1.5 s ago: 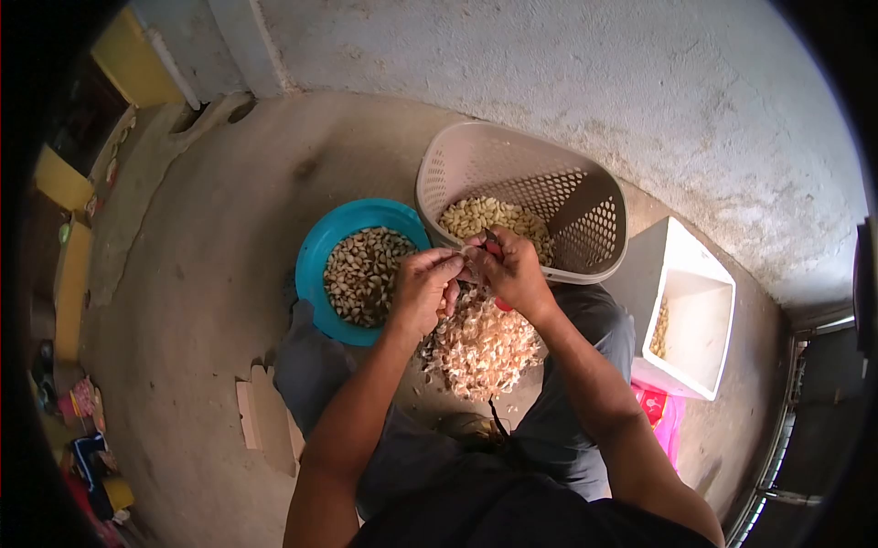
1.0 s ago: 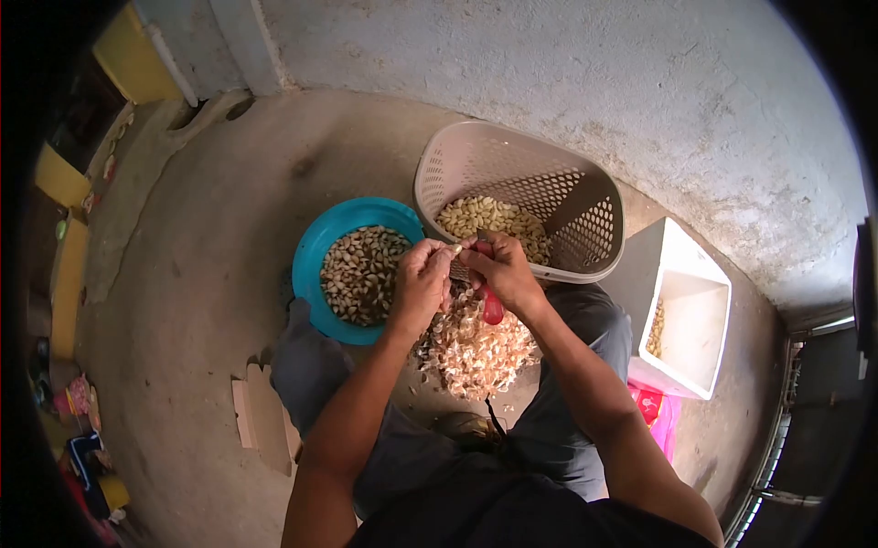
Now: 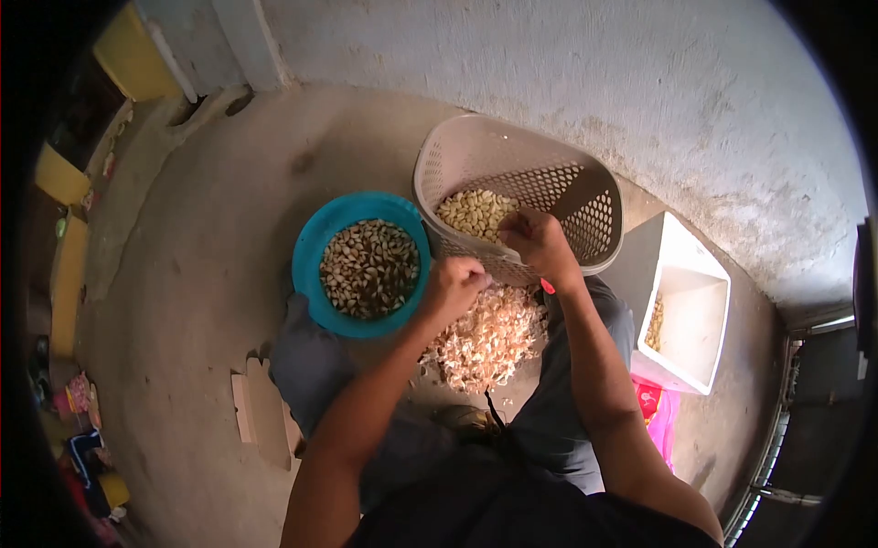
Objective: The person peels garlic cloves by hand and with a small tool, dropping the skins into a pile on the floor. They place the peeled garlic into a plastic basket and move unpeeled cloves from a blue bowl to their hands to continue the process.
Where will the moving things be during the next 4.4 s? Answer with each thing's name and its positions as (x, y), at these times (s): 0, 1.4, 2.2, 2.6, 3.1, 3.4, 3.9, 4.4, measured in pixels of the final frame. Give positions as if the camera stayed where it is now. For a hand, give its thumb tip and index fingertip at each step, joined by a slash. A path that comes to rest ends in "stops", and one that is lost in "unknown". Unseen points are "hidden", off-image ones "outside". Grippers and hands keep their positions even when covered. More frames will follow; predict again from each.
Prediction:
small red-handled knife: (538, 269) (481, 245) (488, 244) (498, 242) (496, 249) (494, 246) (481, 248) (468, 248)
left hand: (488, 279)/(484, 276) (443, 232)/(459, 247) (446, 233)/(464, 242) (451, 240)/(467, 247) (445, 232)/(458, 245) (445, 234)/(460, 242) (448, 241)/(461, 249) (445, 240)/(456, 250)
right hand: (504, 235)/(505, 226) (471, 252)/(469, 234) (463, 253)/(467, 247) (477, 243)/(484, 242) (496, 254)/(492, 239) (486, 250)/(485, 237) (462, 260)/(480, 252) (454, 258)/(470, 256)

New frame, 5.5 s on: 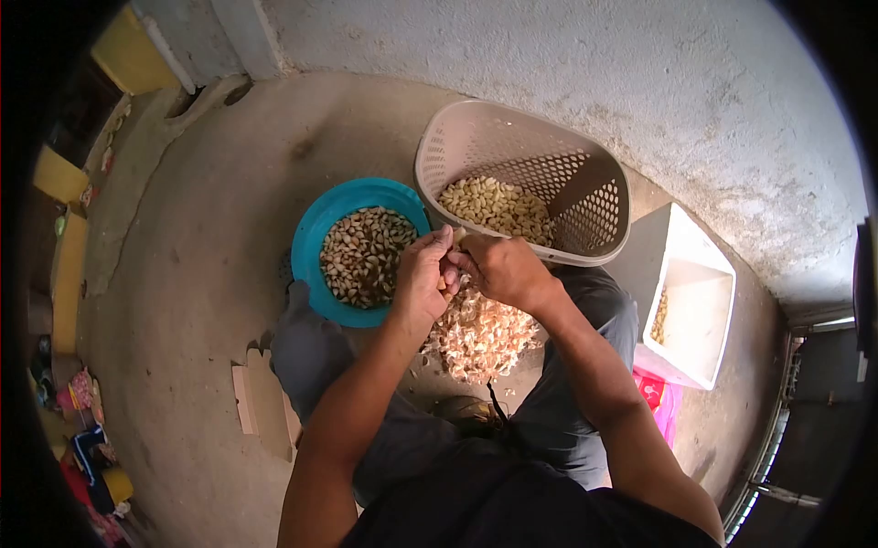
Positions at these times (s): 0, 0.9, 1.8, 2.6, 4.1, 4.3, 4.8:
small red-handled knife: hidden (487, 244) (507, 259) (506, 256) (500, 235) (519, 235) (484, 241)
garlic clove: (456, 237) (468, 238) (475, 235) (467, 236) (475, 238) hidden hidden
left hand: (445, 226)/(454, 239) (466, 238)/(469, 240) (463, 242)/(463, 236) (459, 230)/(466, 243) (465, 233)/(469, 249) (465, 235)/(468, 250) (443, 217)/(452, 233)
right hand: (457, 261)/(471, 253) (476, 250)/(475, 235) (481, 239)/(476, 232) (478, 239)/(480, 234) (479, 240)/(480, 237) (492, 246)/(492, 240) (486, 259)/(485, 237)

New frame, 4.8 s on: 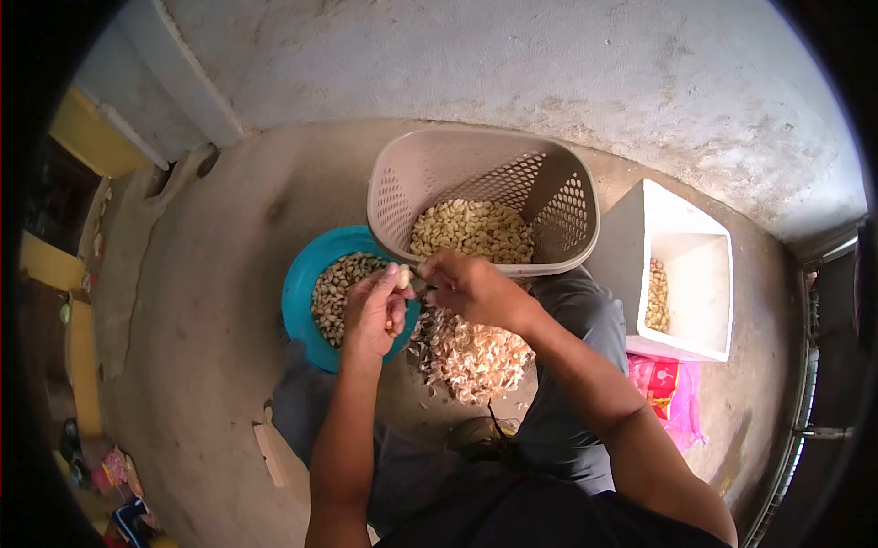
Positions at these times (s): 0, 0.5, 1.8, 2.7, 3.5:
small red-handled knife: (434, 281) (440, 269) (432, 279) (439, 293) (452, 282)
right hand: (439, 297)/(434, 276) (441, 281)/(441, 266) (423, 301)/(439, 283) (451, 313)/(458, 299) (456, 304)/(451, 284)

